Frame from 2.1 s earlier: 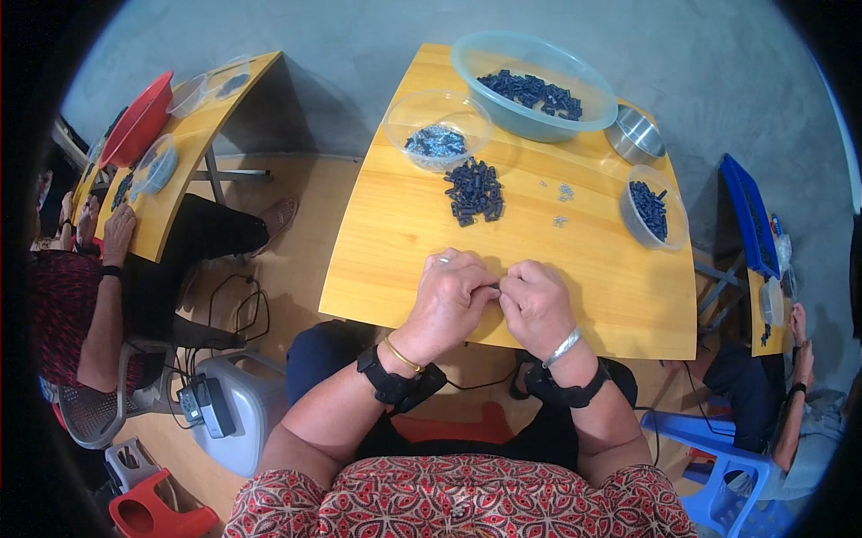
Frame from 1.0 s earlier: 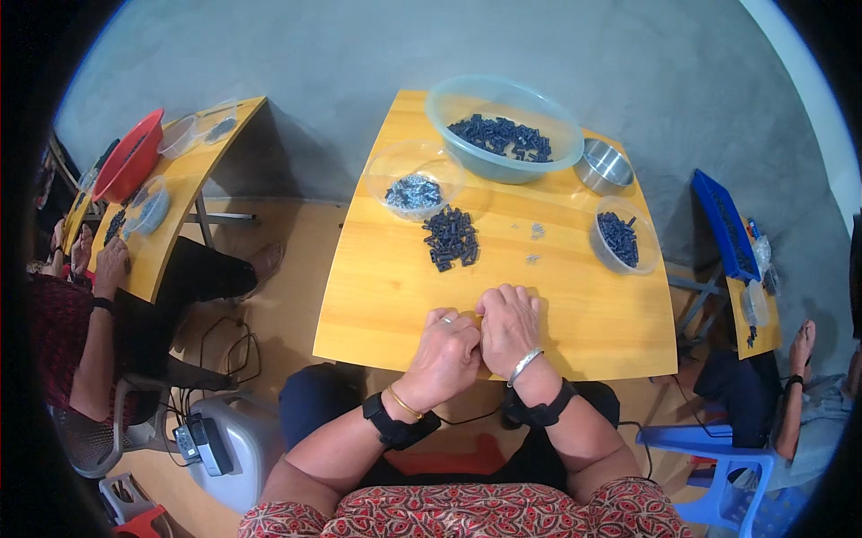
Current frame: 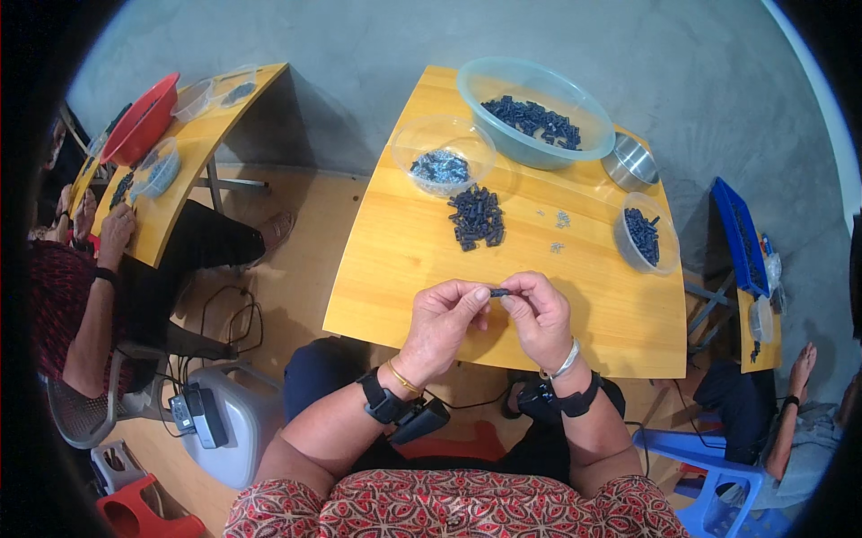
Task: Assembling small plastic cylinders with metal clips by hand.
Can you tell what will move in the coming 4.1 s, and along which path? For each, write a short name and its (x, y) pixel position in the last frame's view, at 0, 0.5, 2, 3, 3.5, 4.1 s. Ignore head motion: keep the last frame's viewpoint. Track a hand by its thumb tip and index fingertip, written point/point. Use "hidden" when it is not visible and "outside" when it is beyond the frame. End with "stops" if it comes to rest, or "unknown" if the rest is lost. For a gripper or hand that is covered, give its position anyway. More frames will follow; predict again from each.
left hand: (481, 293)/(490, 300) (485, 297)/(494, 296) (495, 307)/(503, 307) (462, 281)/(469, 278) stops
right hand: (504, 300)/(506, 292) (625, 252)/(626, 248) (526, 231)/(523, 227) (484, 287)/(478, 278) (517, 266)/(508, 263) (500, 277)/(494, 268)

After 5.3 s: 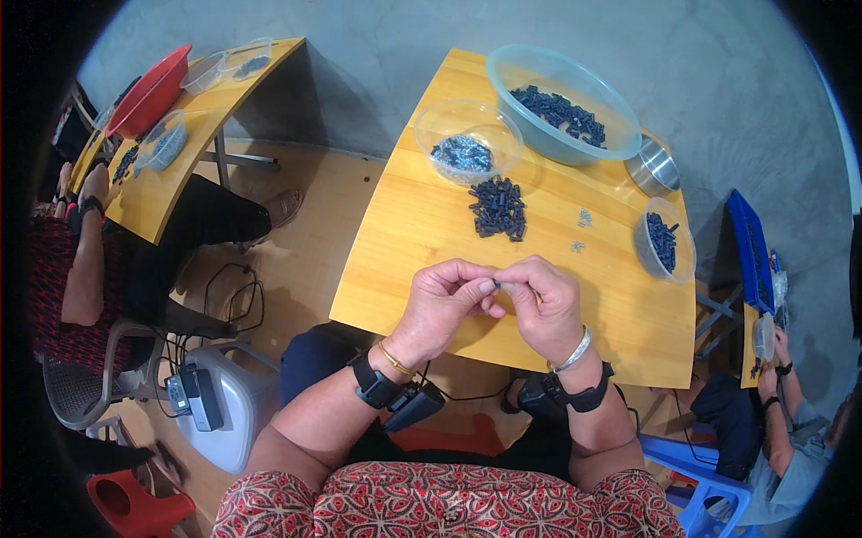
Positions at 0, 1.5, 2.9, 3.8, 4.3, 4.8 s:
left hand: (486, 287)/(495, 281) (499, 295)/(508, 286) (492, 290)/(500, 281) (495, 295)/(502, 292) (497, 292)/(503, 281) (507, 302)/(507, 291)
right hand: (511, 283)/(502, 279) (530, 246)/(530, 240) (527, 290)/(523, 280) (510, 302)/(509, 298) (514, 298)/(518, 291) (515, 309)/(519, 307)

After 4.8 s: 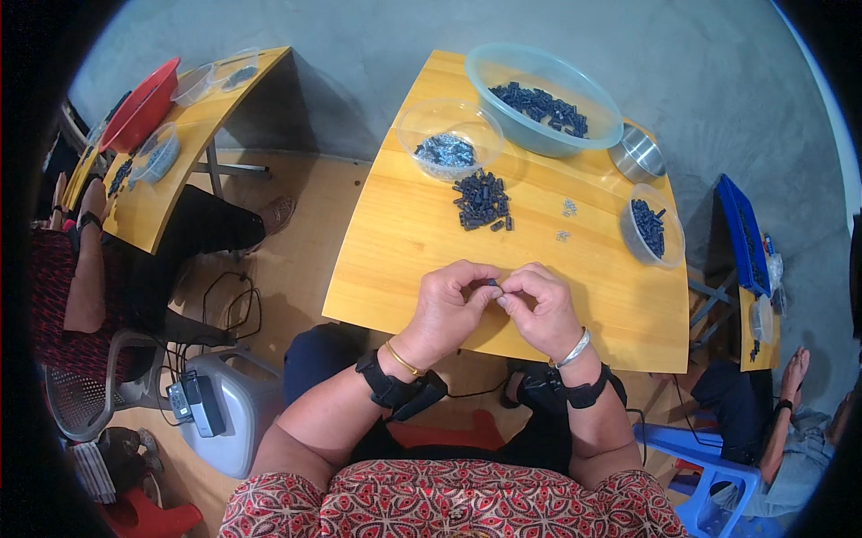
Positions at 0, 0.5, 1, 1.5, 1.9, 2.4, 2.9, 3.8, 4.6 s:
small dark plastic cylinder: (493, 284) (494, 295) (500, 299) hidden hidden hidden hidden (478, 269) (489, 267)
left hand: (495, 292)/(494, 281) (491, 302)/(492, 296) (492, 305)/(493, 301) (482, 302)/(484, 303) (488, 303)/(489, 308) (486, 302)/(485, 307) (486, 303)/(485, 308) (483, 272)/(490, 275) (492, 279)/(497, 274)
right hand: (503, 299)/(507, 296) (510, 311)/(508, 311) (508, 247)/(501, 243) (496, 252)/(487, 245) (501, 253)/(491, 247) (500, 258)/(494, 266) (498, 260)/(494, 266) (492, 289)/(496, 273) (624, 219)/(631, 202)

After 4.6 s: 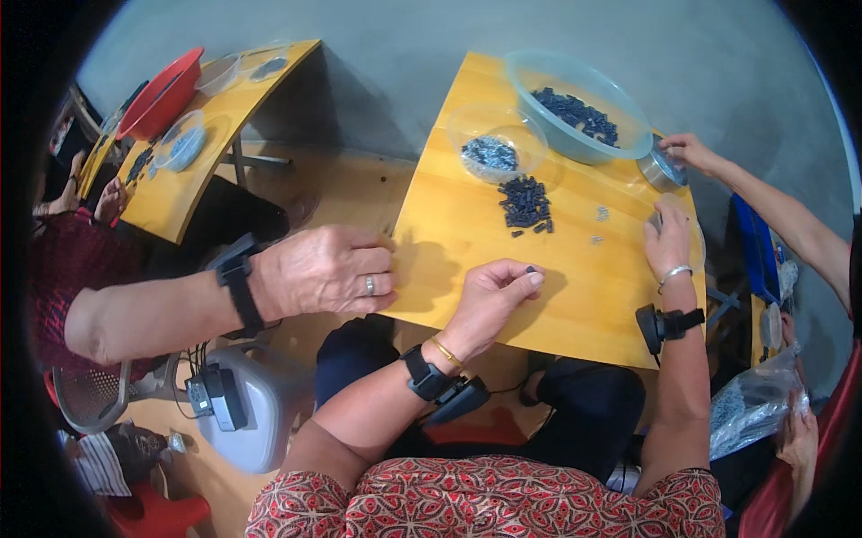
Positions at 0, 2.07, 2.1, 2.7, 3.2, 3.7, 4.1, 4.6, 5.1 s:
small dark plastic cylinder: (531, 270) hidden hidden (539, 309) (529, 278) (526, 275) (525, 277) (528, 276) (533, 276)
black thread snips: hidden (598, 284) (605, 283) (624, 263) (642, 244) stops
left hand: (534, 281)/(538, 277) (543, 411)/(548, 407) (543, 410)/(548, 406) (539, 321)/(545, 319) (517, 275)/(528, 273) (510, 270)/(525, 269) (505, 267)/(523, 271) (515, 275)/(529, 269) (522, 281)/(534, 271)
right hand: (649, 227)/(656, 211) (589, 298)/(600, 298) (595, 299)/(605, 299) (600, 236)/(602, 208) (577, 258)/(577, 236) (541, 287)/(538, 273) (537, 287)/(535, 276) (538, 278)/(536, 279) (544, 278)/(545, 274)

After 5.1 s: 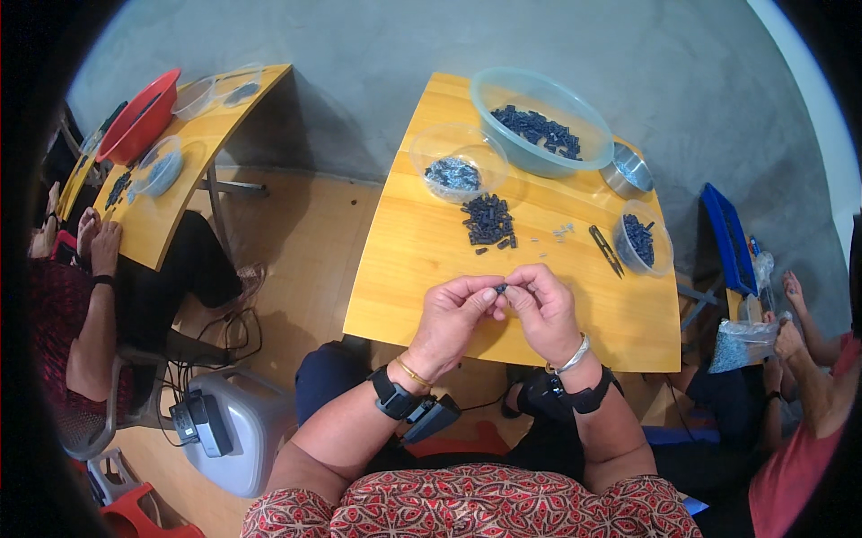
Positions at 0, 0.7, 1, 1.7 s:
small dark plastic cylinder: (500, 288) (489, 292) (478, 301) (480, 345)
black thread snips: (605, 249) (602, 240) (588, 248) (602, 343)
left hand: (489, 294)/(500, 283) (477, 298)/(489, 290) (465, 310)/(481, 302) (460, 358)/(481, 345)
right hand: (511, 289)/(511, 286) (600, 250)/(603, 238) (589, 253)/(589, 242) (608, 324)/(615, 320)

